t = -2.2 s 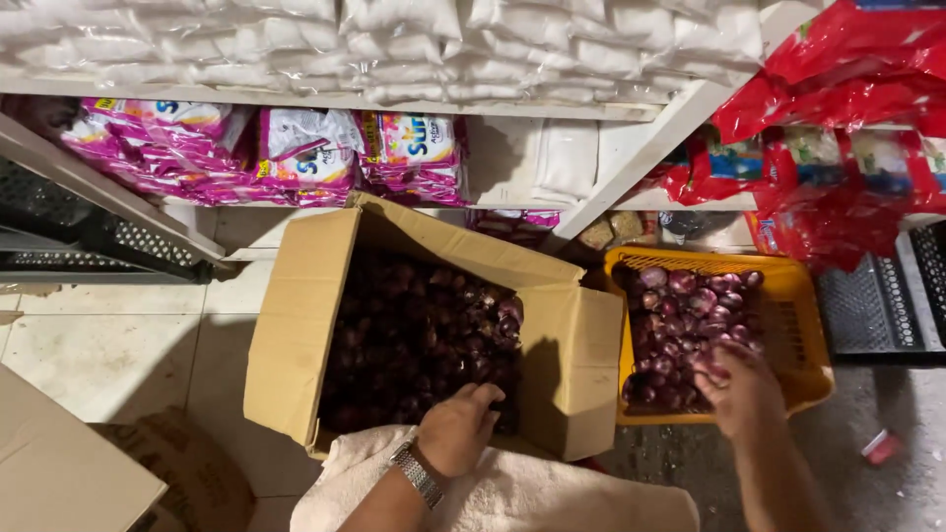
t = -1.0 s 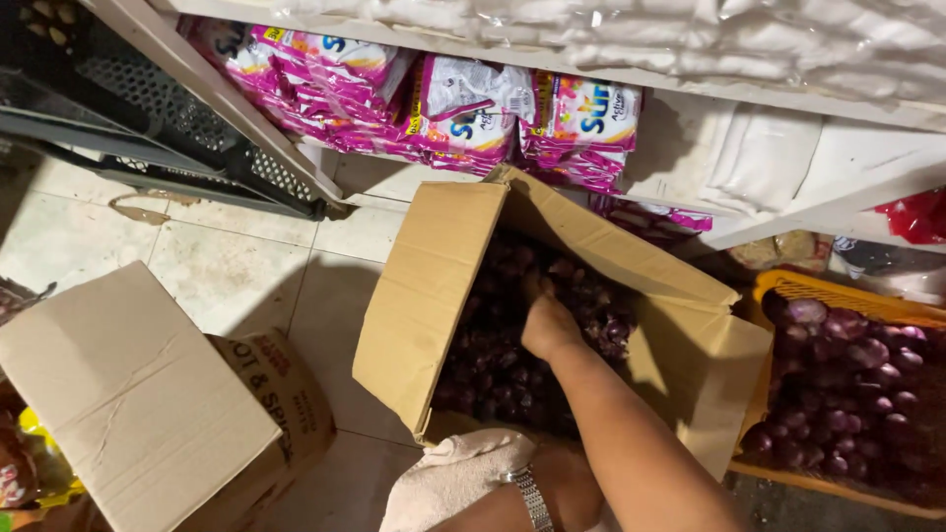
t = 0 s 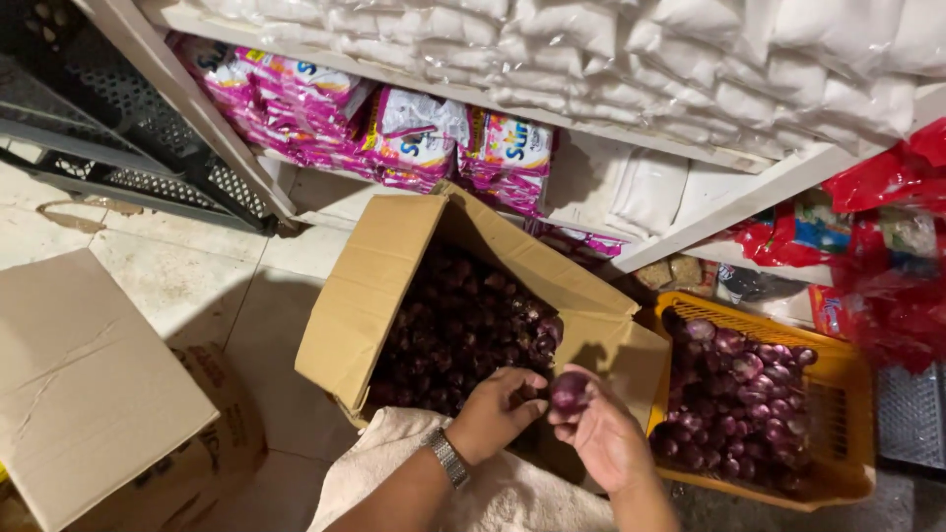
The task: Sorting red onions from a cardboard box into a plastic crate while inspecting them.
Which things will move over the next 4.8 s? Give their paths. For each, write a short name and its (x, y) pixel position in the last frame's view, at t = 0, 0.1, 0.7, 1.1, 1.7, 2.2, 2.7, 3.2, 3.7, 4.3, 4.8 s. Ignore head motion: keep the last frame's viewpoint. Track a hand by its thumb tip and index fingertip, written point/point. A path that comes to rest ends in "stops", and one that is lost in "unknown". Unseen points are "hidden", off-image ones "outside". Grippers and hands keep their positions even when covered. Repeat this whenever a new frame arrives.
red onion: (569, 392) (559, 396) (560, 396) (554, 400) (551, 398) (555, 406) (557, 388) (543, 384) (542, 396) (542, 389) (535, 395)
left hand: (543, 407)/(541, 385) (545, 408)/(545, 378) (547, 410)/(545, 381) (533, 400)/(534, 387) (537, 399)/(541, 381) (520, 378)/(521, 370) (534, 399)/(537, 370) (549, 414)/(541, 361) (553, 423)/(545, 368) (544, 405)/(554, 371) (522, 369)/(542, 395)
right hand: (596, 390)/(569, 371) (581, 393)/(558, 372) (579, 395)/(561, 375) (567, 394)/(554, 380) (574, 389)/(553, 372) (572, 399)/(552, 381) (579, 384)/(557, 370) (557, 395)/(548, 371) (556, 396)/(557, 395) (583, 394)/(571, 403) (551, 406)/(551, 379)

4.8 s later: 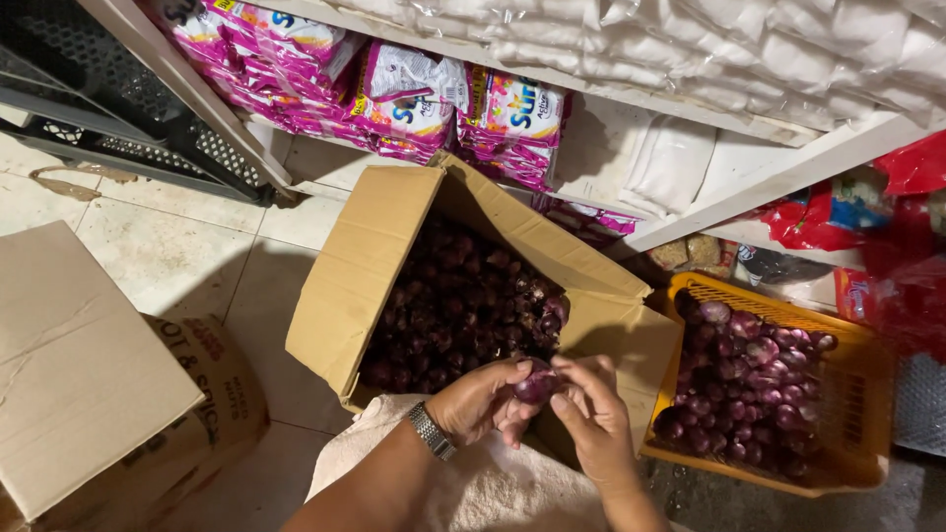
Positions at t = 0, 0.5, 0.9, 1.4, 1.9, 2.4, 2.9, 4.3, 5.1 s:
red onion: (537, 386) (534, 389) (535, 392) (534, 392) (524, 371) (541, 371) (539, 372) (552, 378) (556, 372)
left hand: (524, 358)/(544, 385) (534, 366)/(548, 377) (533, 366)/(545, 387) (531, 364)/(542, 391) (515, 346)/(541, 358) (523, 366)/(551, 349) (532, 389)/(554, 348) (538, 386)/(551, 356) (526, 366)/(538, 358)
right hand: (554, 398)/(555, 369) (547, 392)/(551, 382) (549, 395)/(553, 388) (551, 392)/(553, 383) (545, 396)/(547, 389) (545, 393)/(555, 359) (536, 399)/(548, 355) (545, 399)/(552, 359) (556, 392)/(567, 358)

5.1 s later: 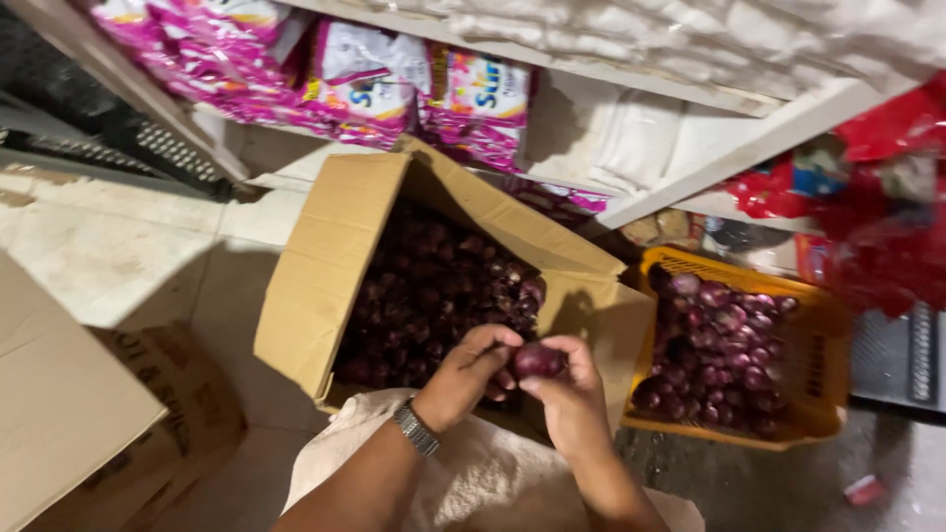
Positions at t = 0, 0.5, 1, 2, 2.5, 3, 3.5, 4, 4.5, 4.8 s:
dark red onion: hidden hidden hidden (579, 360) (485, 485) outside outside (548, 448) (539, 438) (533, 444)
left hand: (507, 356)/(518, 347) (519, 400)/(523, 394) (521, 455)/(530, 440) (529, 462)/(536, 438) (537, 441)/(539, 407) (557, 506)/(559, 470) (514, 520)/(530, 485) (519, 459)/(521, 420) (517, 441)/(519, 417) (519, 452)/(528, 433)
right hand: (537, 380)/(548, 346) (734, 334)/(724, 329) (482, 293)/(486, 275) (587, 351)/(585, 343) (457, 518)/(472, 497) outside (615, 516)/(582, 496) (580, 446)/(548, 412) (552, 449)/(534, 402) (541, 446)/(519, 408)

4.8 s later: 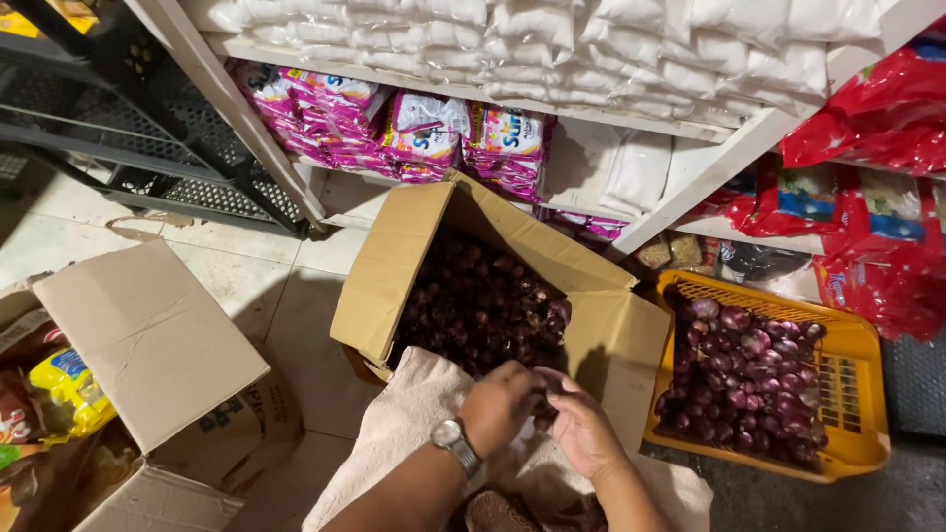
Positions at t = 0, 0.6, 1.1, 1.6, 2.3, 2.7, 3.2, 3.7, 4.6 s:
dark red onion: (547, 393) (542, 393) (543, 392) (555, 389) (547, 393) (564, 382) (574, 381) (557, 383) (553, 380)
left hand: (535, 398)/(542, 382) (536, 395)/(537, 373) (532, 388)/(536, 372) (529, 387)/(531, 373) (519, 377)/(519, 366) (516, 373)/(516, 363) (499, 353)/(498, 345) (513, 364)/(513, 346) (517, 386)/(529, 356)
right hand: (553, 395)/(536, 370) (558, 386)/(541, 374) (552, 396)/(555, 379) (540, 405)/(556, 371) (558, 402)/(544, 371) (566, 383)/(562, 364) (577, 393)/(574, 363) (557, 398)/(557, 373) (573, 373)/(560, 371)

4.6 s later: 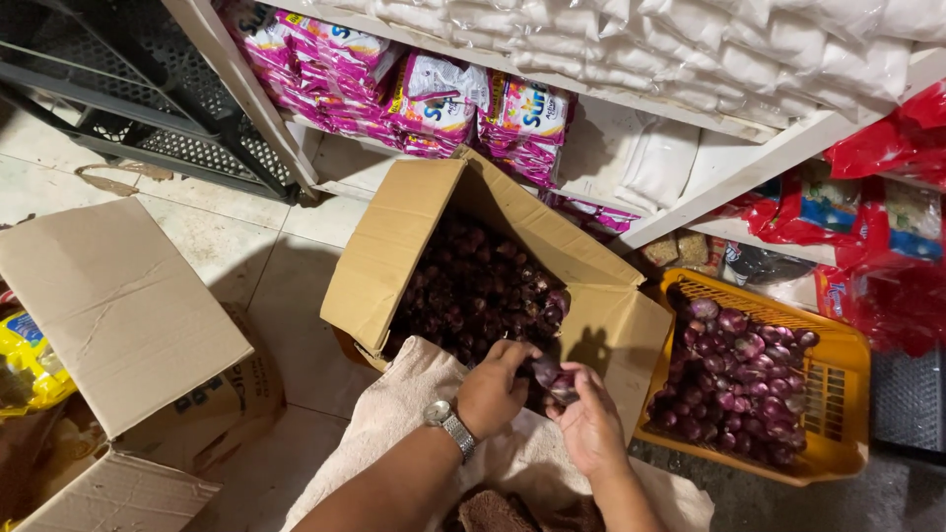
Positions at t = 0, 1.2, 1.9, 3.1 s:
dark red onion: (560, 383) (558, 388) (739, 363) hidden
brown cloth: (506, 514) (506, 514) (506, 514) outside
left hand: (522, 386)/(537, 355) (534, 383)/(536, 375) (554, 465)/(562, 444) outside
right hand: (581, 376)/(567, 372) (550, 399)/(554, 368) (752, 359)/(758, 350) outside

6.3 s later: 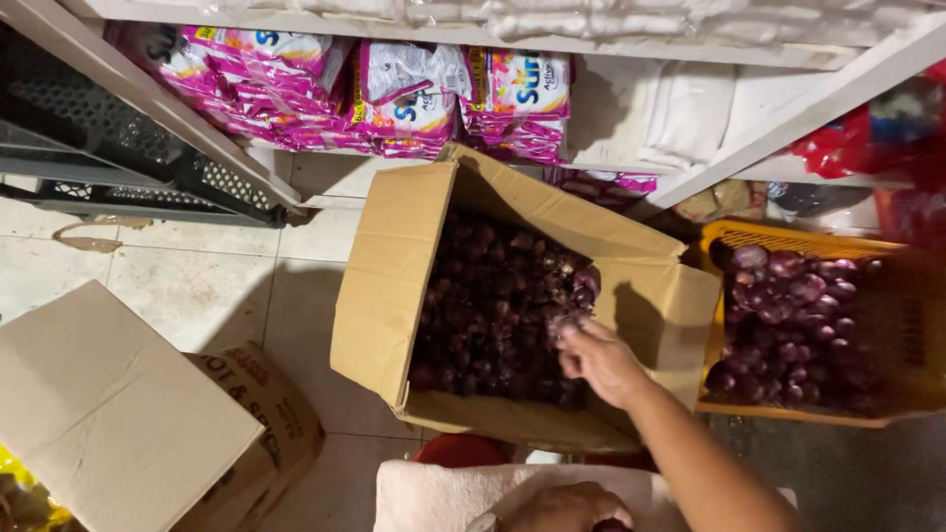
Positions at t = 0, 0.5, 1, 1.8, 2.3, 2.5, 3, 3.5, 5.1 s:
red onion with loose skin: (565, 327) hidden hidden hidden hidden (558, 338) (567, 338) (607, 399) outside
left hand: outside/(626, 528) (596, 513)/(608, 496) (646, 526)/(657, 519) (608, 510)/(610, 503) (596, 503)/(599, 494) (598, 507)/(601, 498) (612, 512)/(620, 500) (570, 430)/(569, 399) (477, 384)/(479, 359)
right hand: (569, 330)/(562, 330) (715, 378)/(724, 342) (924, 506)/(919, 477) (812, 393)/(810, 376) (568, 354)/(561, 348) (552, 358)/(545, 343) (558, 333)/(550, 329) (646, 380)/(610, 375) outside

